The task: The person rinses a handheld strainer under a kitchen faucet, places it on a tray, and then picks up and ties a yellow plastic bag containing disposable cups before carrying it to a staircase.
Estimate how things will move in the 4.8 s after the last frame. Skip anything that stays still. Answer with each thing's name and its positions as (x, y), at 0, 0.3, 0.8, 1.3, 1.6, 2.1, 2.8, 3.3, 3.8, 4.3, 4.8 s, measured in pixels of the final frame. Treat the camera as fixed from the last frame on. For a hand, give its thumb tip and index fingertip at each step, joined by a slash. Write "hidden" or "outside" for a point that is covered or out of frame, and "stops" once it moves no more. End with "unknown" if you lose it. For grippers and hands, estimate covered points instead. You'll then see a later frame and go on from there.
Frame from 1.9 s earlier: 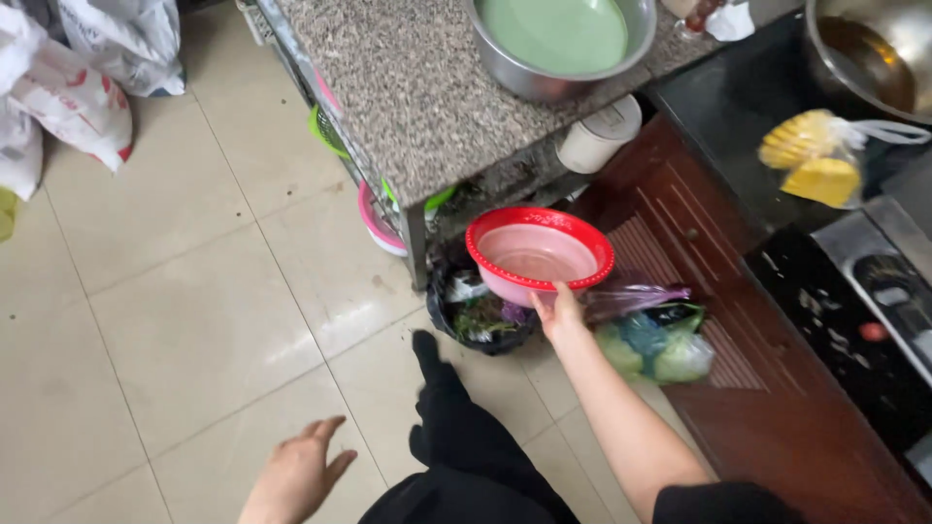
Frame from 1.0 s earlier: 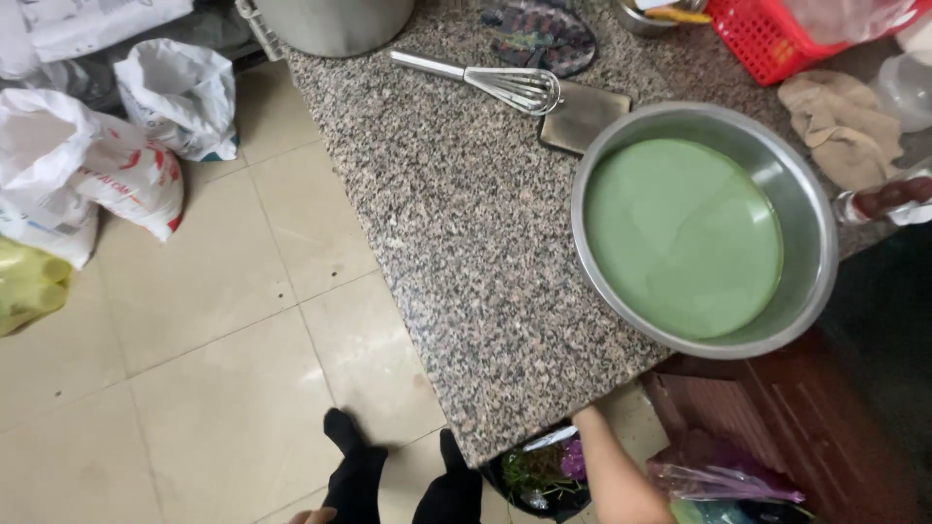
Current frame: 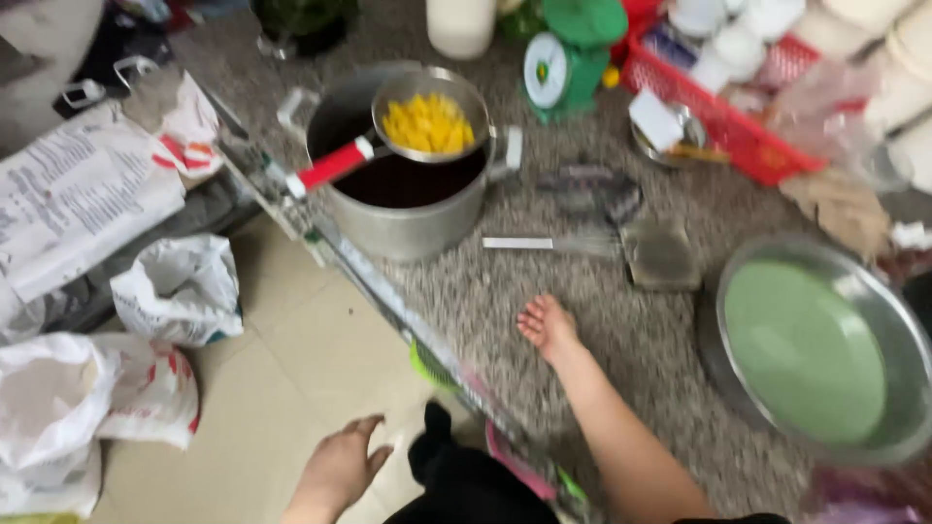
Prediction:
metal whisk: (561, 243) (567, 250) (585, 285) (813, 362) (829, 377) (838, 381) (851, 388) stops
large aluminum pot: (403, 167) (403, 167) (403, 167) (403, 167) (403, 167) (403, 167) (403, 167) (412, 177) (421, 187) (475, 260) (571, 361)
left hand: (387, 447)/(377, 416) (358, 375)/(346, 350) (415, 300)/(429, 283) (473, 344)/(487, 327) (500, 364)/(514, 342) (517, 379)/(523, 355) (255, 206)/(267, 207) (295, 99)/(321, 107) (325, 95)/(351, 108) (404, 160)/(427, 175) (515, 259)/(532, 272)
right hand: (548, 289)/(536, 293) (551, 235)/(532, 263) (566, 286)/(557, 296) (801, 390)/(818, 392) (829, 387)/(846, 389) (843, 411)/(876, 401) (583, 251)/(586, 244) (525, 171)/(509, 177) (530, 205)/(514, 210) (606, 323)/(585, 325) (739, 473)/(714, 474)

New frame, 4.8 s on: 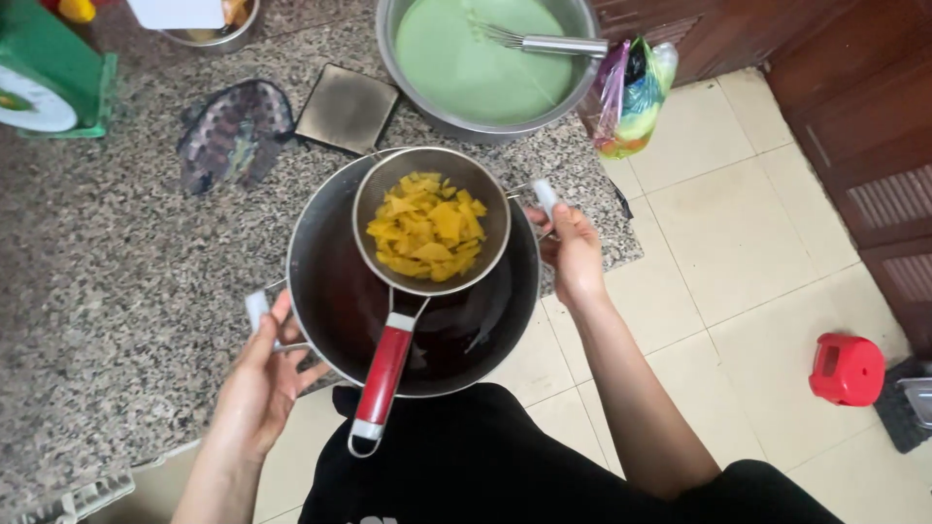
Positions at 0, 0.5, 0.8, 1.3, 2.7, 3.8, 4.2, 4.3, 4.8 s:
large aluminum pot: (414, 272) (501, 234) (503, 234) (503, 223) (506, 234) (497, 240) stops
red-handled mesh strainer: (431, 224) (431, 224) (431, 224) (431, 224) (514, 236) (809, 143) (647, 196) (629, 203) (633, 194)
pile of yellow peel pieces: (427, 226) (427, 226) (427, 226) (427, 226) (519, 209) (730, 144) (633, 195) (617, 204) (560, 234)
left hand: (267, 317)/(296, 293) (392, 256)/(412, 237) (395, 254)/(417, 234) (389, 261)/(406, 239) (382, 267)/(396, 243) (654, 277)/(662, 266) (658, 215)/(650, 196) stops
right hand: (562, 205)/(554, 226) (661, 172)/(650, 191) (666, 167)/(654, 190) (598, 246)/(618, 244) (549, 411)/(561, 339) (861, 268)/(853, 251) (689, 254)/(681, 222) (670, 256)/(659, 225) (656, 248)/(652, 224)

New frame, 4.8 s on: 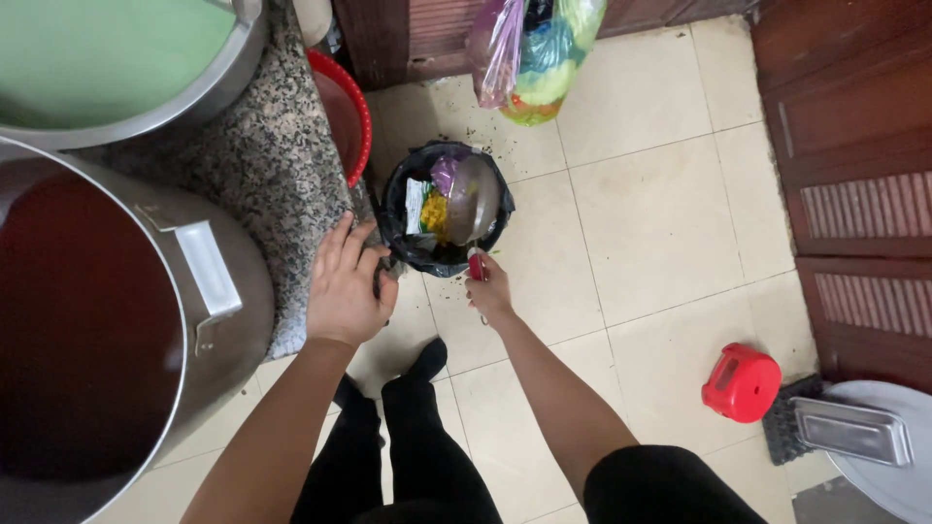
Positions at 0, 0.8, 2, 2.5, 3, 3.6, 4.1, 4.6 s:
red-handled mesh strainer: (472, 201) (764, 284) outside outside outside outside outside outside
left hand: (383, 274)/(383, 250) (437, 274)/(450, 244) outside outside outside outside outside outside
right hand: (472, 283)/(477, 248) (724, 417)/(724, 392) outside outside outside outside outside outside

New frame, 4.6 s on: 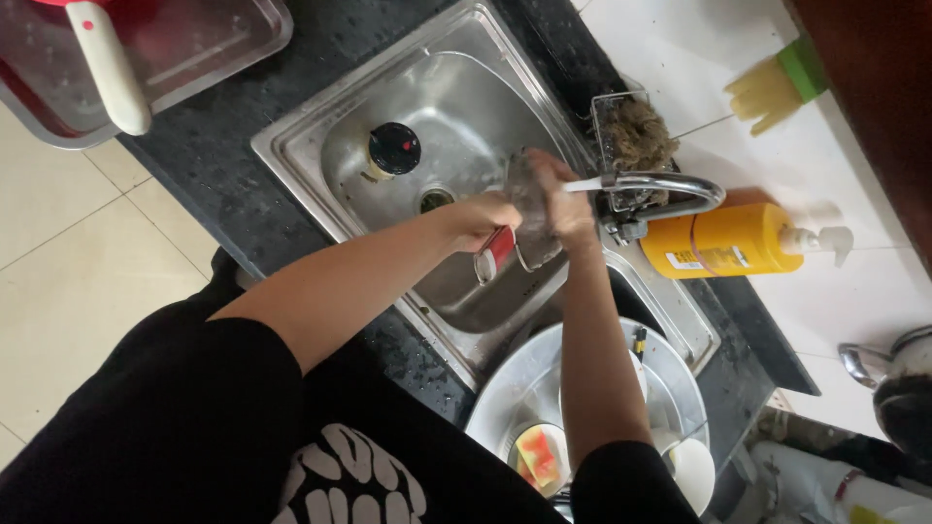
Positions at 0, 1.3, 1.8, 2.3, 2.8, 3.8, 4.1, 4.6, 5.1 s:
red-handled mesh strainer: (532, 208) (506, 168) (528, 201) (526, 212) (510, 197) (528, 203) (503, 183) (545, 210) (529, 245)
left hand: (514, 226)/(531, 212) (500, 178)/(491, 178) (512, 208)/(509, 209) (515, 220)/(533, 210) (523, 223)/(534, 206) (511, 228)/(502, 233) (508, 214)/(511, 202) (546, 217)/(560, 199) (597, 177)/(605, 165)
right hand: (542, 174)/(531, 157) (534, 155)/(527, 137) (538, 163)/(524, 146) (526, 153)/(516, 152) (529, 164)/(527, 161) (544, 155)/(518, 156) (560, 157)/(575, 153) (571, 192)/(560, 183) (612, 234)/(605, 235)

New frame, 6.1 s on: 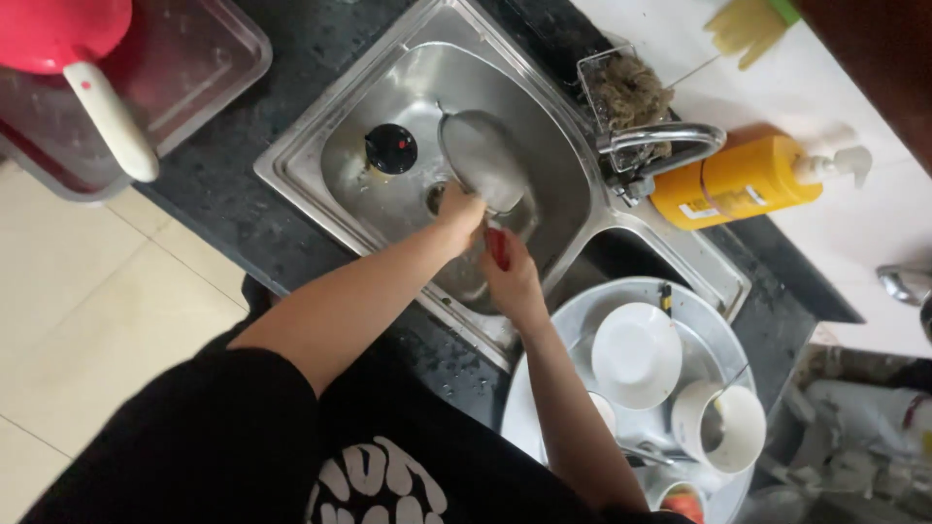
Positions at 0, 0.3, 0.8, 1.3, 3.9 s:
red-handled mesh strainer: (485, 163) (492, 226) (490, 228) (361, 190) hidden
louvered wooden cabinet door: (881, 58) (881, 58) (881, 58) (881, 58) outside
left hand: (488, 194)/(488, 180) (449, 226)/(439, 210) (375, 255)/(383, 242) (328, 220)/(328, 146) (54, 121)/(92, 130)
right hand: (484, 255)/(497, 232) (485, 263)/(498, 253) (485, 256)/(493, 257) (328, 164)/(317, 150) unknown

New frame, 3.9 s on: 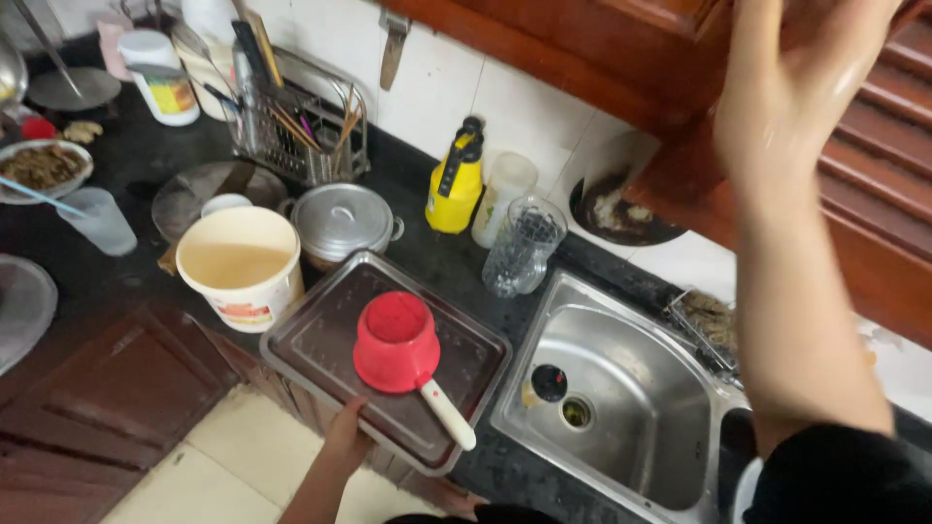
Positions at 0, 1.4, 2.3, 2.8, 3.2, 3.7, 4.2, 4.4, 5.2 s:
louvered wooden cabinet door: (859, 189) hidden (666, 171) (666, 171) hidden hidden hidden hidden hidden
rectangular metal tray: (386, 361) (386, 361) (420, 351) (485, 334) (461, 353) (448, 357) hidden hidden hidden
red plastic scoop with white handle: (396, 344) (410, 326) (423, 330) (505, 313) (483, 334) (459, 330) hidden hidden hidden
yellow plastic bowl: hidden hidden hidden (353, 344) (204, 484) outside outside outside hidden
left hand: (364, 399)/(369, 400) (369, 464)/(366, 454) (362, 389)/(379, 381) (349, 388)/(344, 391) outside outside outside outside outside
right hand: (759, 19)/outside (435, 408)/(448, 385) (491, 413)/(486, 414) (553, 403)/(541, 397) (529, 412)/(525, 410) (463, 406)/(456, 394) outside outside unknown

